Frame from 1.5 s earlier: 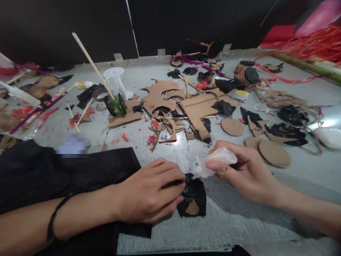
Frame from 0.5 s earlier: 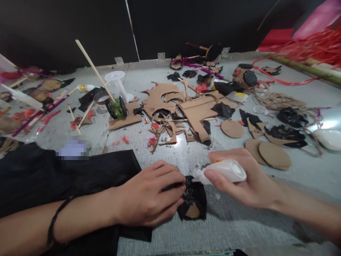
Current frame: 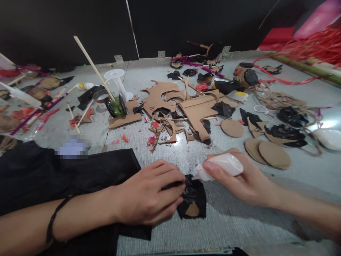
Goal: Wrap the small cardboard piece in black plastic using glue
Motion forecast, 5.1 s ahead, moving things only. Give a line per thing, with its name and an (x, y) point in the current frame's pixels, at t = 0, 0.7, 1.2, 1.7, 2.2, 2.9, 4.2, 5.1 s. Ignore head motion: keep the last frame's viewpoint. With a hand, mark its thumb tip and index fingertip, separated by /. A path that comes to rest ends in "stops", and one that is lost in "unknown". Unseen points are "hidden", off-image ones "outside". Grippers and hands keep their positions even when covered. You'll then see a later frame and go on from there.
white glue bottle: (222, 170) (221, 167) (221, 165) (219, 163) (218, 163) (221, 159) (227, 124) (228, 122)
left hand: (183, 197)/(185, 191) (182, 197)/(186, 192) (181, 196)/(188, 192) (179, 196)/(186, 194) (181, 197)/(186, 192) (181, 196)/(185, 193) (181, 195)/(188, 192) (187, 206)/(189, 192)

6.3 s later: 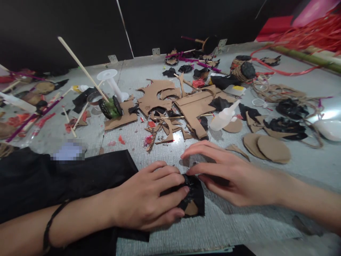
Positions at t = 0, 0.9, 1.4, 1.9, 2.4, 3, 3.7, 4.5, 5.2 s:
left hand: (186, 214)/(188, 193) (185, 214)/(188, 192) (189, 224)/(188, 192) (187, 219)/(188, 192) (186, 220)/(187, 192) (187, 223)/(185, 198) (188, 238)/(193, 198) (189, 245)/(183, 202) outside/(183, 210)
right hand: (203, 175)/(191, 181) (209, 179)/(190, 182) (208, 186)/(189, 183) (208, 193)/(191, 185) (210, 194)/(191, 188) (210, 196)/(194, 188) (208, 196)/(192, 187) (209, 199)/(191, 186) (210, 199)/(189, 185)

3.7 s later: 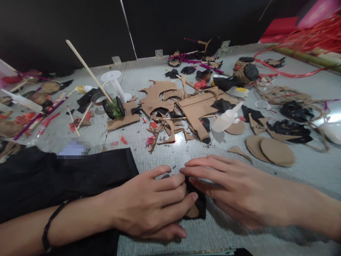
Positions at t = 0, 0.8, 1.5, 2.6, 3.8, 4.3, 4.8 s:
left hand: (189, 238)/(194, 199) (190, 246)/(184, 203) outside/(185, 210) (177, 248)/(177, 207) (186, 218)/(183, 188) (186, 217)/(183, 190) (186, 216)/(181, 190)
right hand: (210, 198)/(194, 188) (211, 201)/(192, 187) (211, 200)/(191, 186) (211, 199)/(192, 188) (196, 218)/(186, 189) (195, 220)/(185, 192) (196, 222)/(185, 193)

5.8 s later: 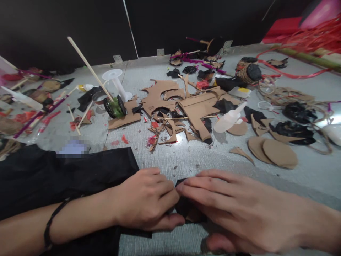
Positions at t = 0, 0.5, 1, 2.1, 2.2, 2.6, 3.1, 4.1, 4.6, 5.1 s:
cardboard disc wrapped in black plastic: (188, 206) (189, 202) (191, 203) (190, 198) (190, 196) (191, 203) stops
left hand: (189, 218)/(170, 203) (187, 217)/(185, 191) (185, 212)/(186, 189) (185, 207)/(187, 188) stops
right hand: (204, 248)/(191, 207) (216, 242)/(201, 208) (211, 196)/(201, 200) (223, 239)/(186, 211) (223, 242)/(184, 216) (214, 184)/(209, 189) (207, 192)/(202, 195) (209, 226)/(189, 206) (226, 227)/(210, 224) (220, 217)/(205, 217)

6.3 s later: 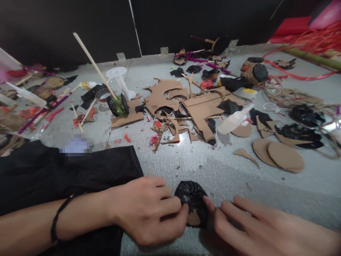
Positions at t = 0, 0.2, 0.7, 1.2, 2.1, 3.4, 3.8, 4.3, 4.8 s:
left hand: (184, 220)/(186, 211) (191, 248)/(182, 213) (188, 246)/(182, 213) (187, 244)/(183, 211) (186, 243)/(183, 211) (185, 242)/(183, 210) (186, 243)/(184, 210) (186, 241)/(185, 211) (190, 239)/(188, 211)
right hand: (234, 229)/(216, 227) (231, 237)/(221, 232) (210, 227)/(218, 221) (213, 230)/(218, 220) (219, 234)/(217, 220) (218, 253)/(219, 223) (218, 253)/(220, 228) (226, 204)/(216, 197) (228, 228)/(209, 206)

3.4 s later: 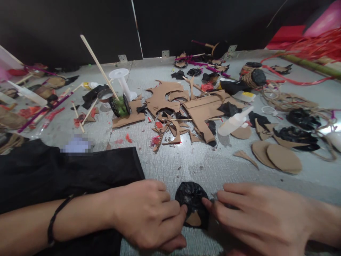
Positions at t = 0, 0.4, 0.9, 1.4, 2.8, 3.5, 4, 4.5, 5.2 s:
left hand: (187, 242)/(185, 210) (188, 243)/(185, 210) (188, 240)/(187, 211) (193, 238)/(189, 211) (188, 237)/(185, 213) (195, 233)/(196, 214) (181, 197)/(186, 200) (187, 202)/(188, 196) (193, 225)/(182, 205)
right hand: (220, 253)/(220, 223) (220, 253)/(221, 229) (228, 203)/(218, 196) (231, 227)/(211, 205) (218, 243)/(202, 230) (213, 241)/(209, 234) (218, 244)/(204, 218) (205, 214)/(197, 194) (207, 217)/(192, 195)

